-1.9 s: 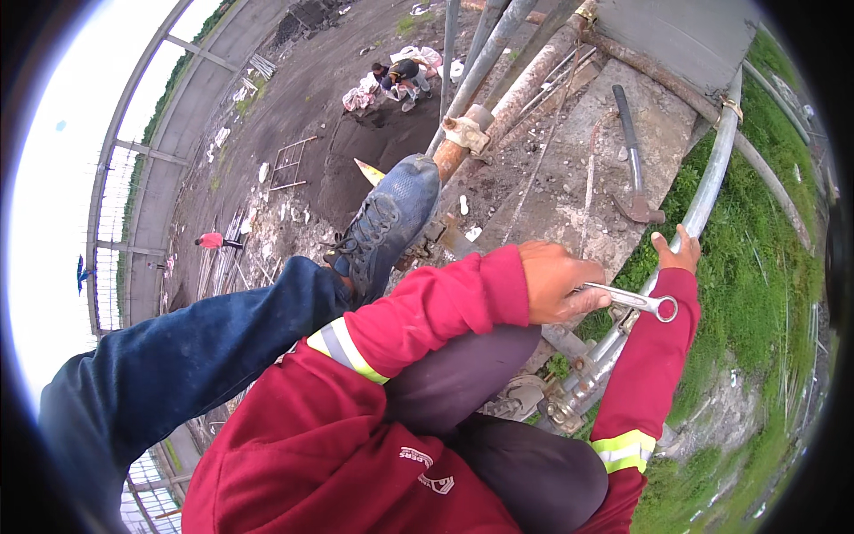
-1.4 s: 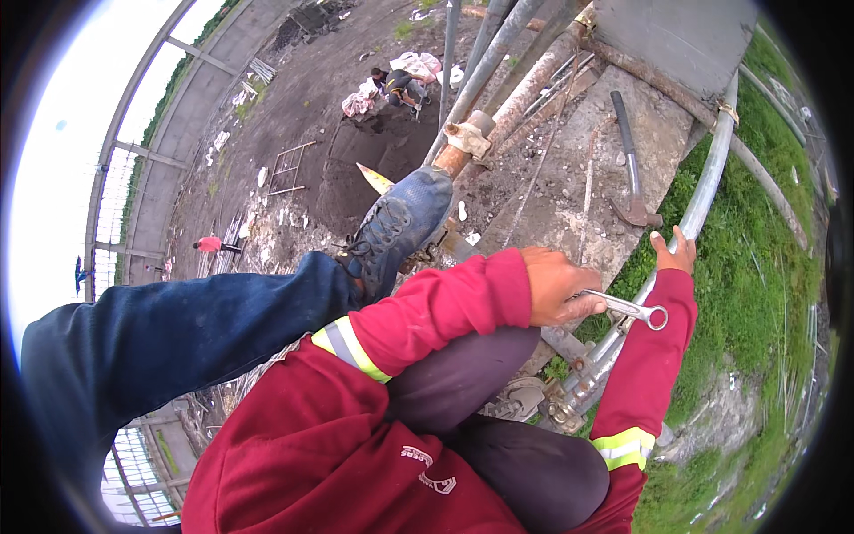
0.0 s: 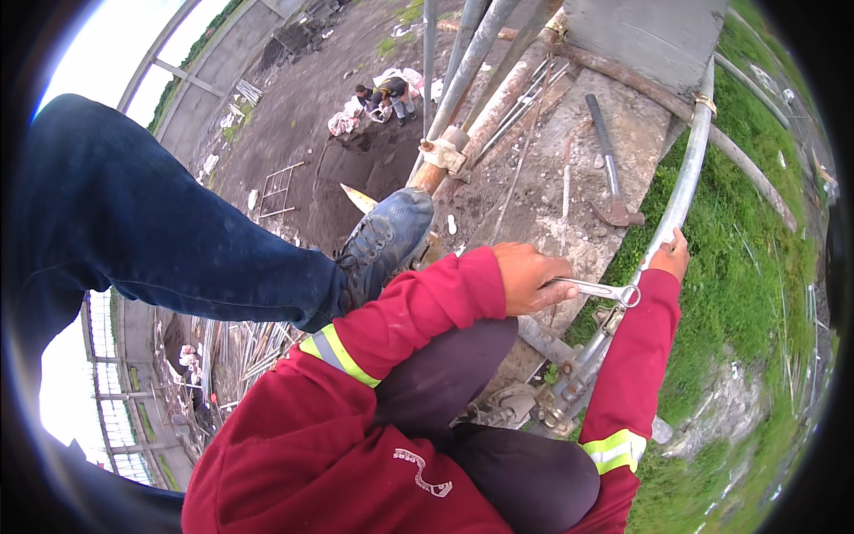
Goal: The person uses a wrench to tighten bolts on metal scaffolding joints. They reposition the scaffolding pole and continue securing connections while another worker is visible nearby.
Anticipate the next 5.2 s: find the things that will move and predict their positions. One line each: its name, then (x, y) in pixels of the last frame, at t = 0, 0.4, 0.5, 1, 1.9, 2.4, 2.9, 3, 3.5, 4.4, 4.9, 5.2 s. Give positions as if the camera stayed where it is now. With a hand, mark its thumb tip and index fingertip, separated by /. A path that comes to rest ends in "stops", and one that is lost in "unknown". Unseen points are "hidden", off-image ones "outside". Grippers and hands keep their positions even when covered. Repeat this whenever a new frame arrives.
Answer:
silver combination wrench: (590, 288) (588, 289) (587, 289) (584, 288) (577, 269) (570, 263) (573, 251) (568, 244) (548, 230) (537, 222) (543, 228) (544, 227)
left hand: (573, 296)/(562, 285) (570, 295)/(560, 285) (569, 295)/(559, 285) (564, 291)/(555, 282) (561, 275)/(549, 265) (561, 271)/(552, 256) (557, 259)/(544, 248) (552, 253)/(541, 244) (535, 242)/(526, 230) (525, 231)/(515, 219) (530, 237)/(521, 226) (532, 238)/(523, 226)
right hand: (663, 242)/(671, 230) (659, 238)/(658, 234) (656, 239)/(654, 237) (647, 235)/(647, 243) (641, 230)/(642, 240) (638, 230)/(639, 241) (636, 229)/(636, 240) (638, 227)/(636, 241) (631, 213)/(625, 231) (618, 200)/(614, 215) (618, 204)/(616, 216) (621, 207)/(616, 220)

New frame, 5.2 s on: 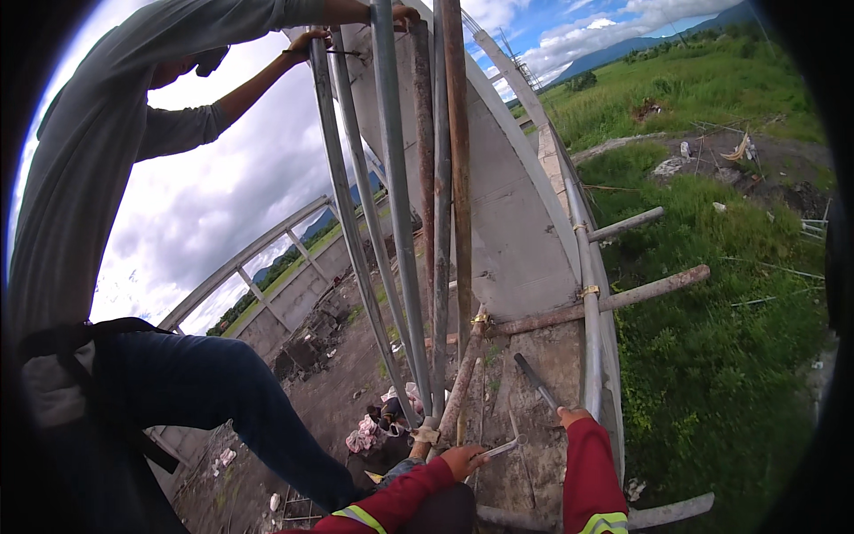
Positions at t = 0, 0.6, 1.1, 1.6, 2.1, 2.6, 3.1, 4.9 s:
silver combination wrench: (496, 450) (495, 447) (495, 445) (487, 425) (573, 405) (601, 355) (606, 365) (609, 362)
dark rusty scaffolding pole: (426, 187) (426, 187) (426, 187) (426, 187) (426, 187) (426, 187) (429, 234) hidden
left hand: (488, 458)/(485, 457) (485, 456)/(481, 455) (485, 455)/(482, 452) (479, 443)/(478, 434) (549, 438)/(556, 418) (452, 260)/(456, 256) (431, 190)/(422, 184) unknown
right hand: (560, 410)/(567, 420) (560, 409)/(567, 420) (561, 408)/(568, 420) (570, 394)/(575, 407) (565, 395)/(559, 396) (587, 372)/(611, 361) (595, 388)/(614, 372) (590, 381)/(614, 371)

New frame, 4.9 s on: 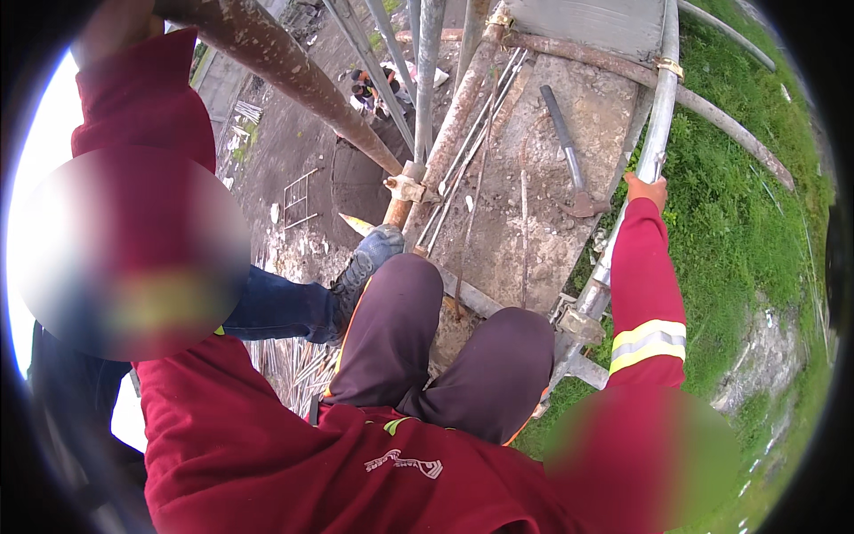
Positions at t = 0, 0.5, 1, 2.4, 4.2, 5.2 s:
silver combination wrench: (658, 168) (659, 170) (661, 169) (648, 169) (681, 150) (459, 159)
dark rusty scaffolding pole: hidden hidden hidden (96, 213) (196, 324) (196, 324)
right hand: (629, 175)/(657, 179) (630, 175)/(657, 179) (631, 176)/(659, 181) (623, 176)/(649, 184) (668, 146)/(673, 149) (413, 133)/(422, 98)

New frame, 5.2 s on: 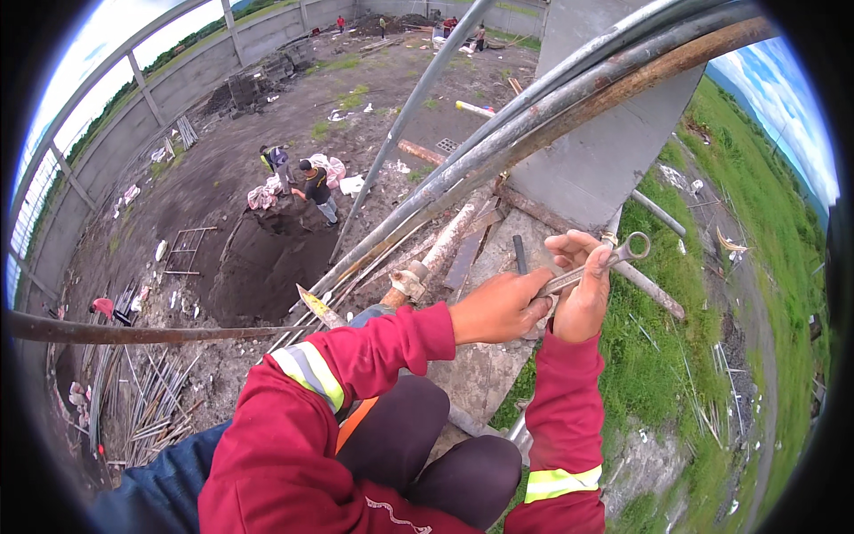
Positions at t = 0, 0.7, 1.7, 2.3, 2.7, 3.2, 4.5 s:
silver combination wrench: (582, 272) (529, 382) (487, 343) (292, 275) (325, 315) (331, 359) (337, 343)
left hand: (544, 312)/(541, 289) (513, 392)/(506, 373) (467, 359)/(459, 347) (292, 301)/(277, 287) (319, 325)/(313, 321) (324, 366)/(325, 371) (322, 348)/(330, 345)
right hand: (601, 253)/(570, 232) (546, 362)/(577, 352) (554, 354)/(548, 352) (547, 355)/(545, 355) (558, 363)/(557, 362) (570, 373)/(570, 375) (378, 306)/(380, 301)

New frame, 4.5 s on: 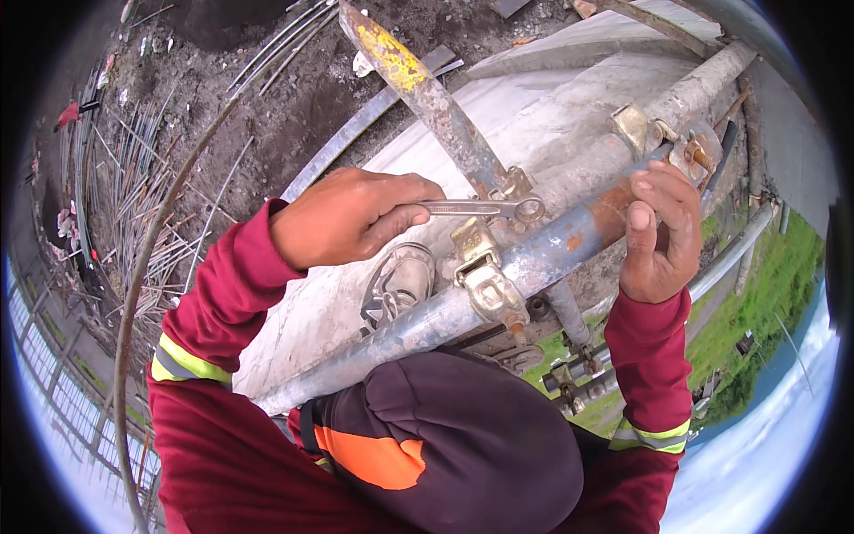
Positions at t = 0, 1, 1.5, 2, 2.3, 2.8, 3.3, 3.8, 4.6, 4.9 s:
silver combination wrench: (464, 208) (403, 173) (445, 238) (457, 238) (482, 173) (460, 146) (445, 233) (457, 223) (439, 219) (440, 234)
left hand: (423, 219)/(438, 201) (310, 148)/(289, 99) (402, 255)/(414, 231) (417, 257)/(422, 239) (478, 165)/(444, 124) (435, 139)/(386, 115) (410, 254)/(389, 249) (436, 233)/(403, 224) (411, 229)/(380, 221) (417, 249)/(392, 251)
right hand: (631, 204)/(637, 191) (497, 205)/(495, 188) (585, 143)/(596, 137) (578, 131)/(591, 132) (583, 130)/(595, 138) (598, 139)/(608, 148) (594, 135)/(602, 144) (596, 134)/(604, 143) (606, 139)/(613, 148) (603, 136)/(610, 144)

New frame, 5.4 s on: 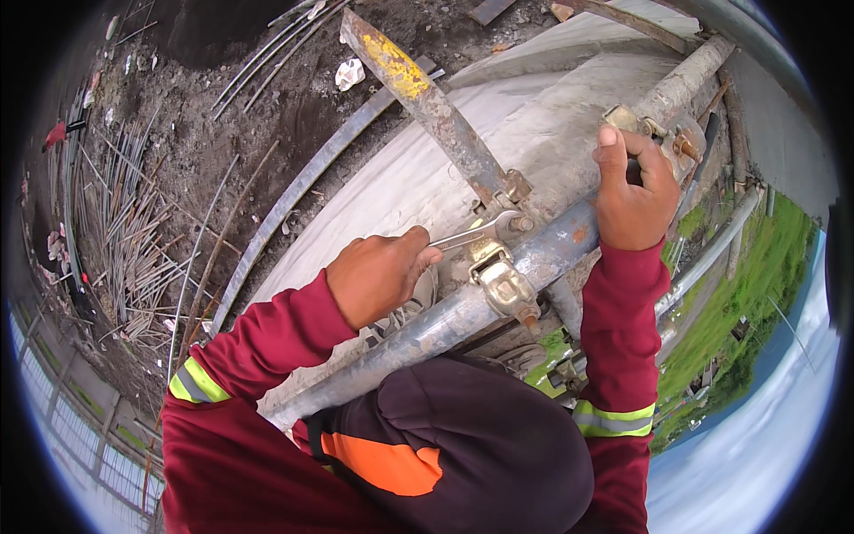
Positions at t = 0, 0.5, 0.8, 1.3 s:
silver combination wrench: (454, 240) (453, 217) (481, 181) (511, 145)
left hand: (429, 259)/(410, 258) (437, 220)/(406, 221) (474, 176)/(426, 151) (519, 141)/(485, 86)
right hand: (598, 135)/(606, 142) (595, 134)/(603, 142) (596, 131)/(605, 139) (615, 140)/(619, 143)

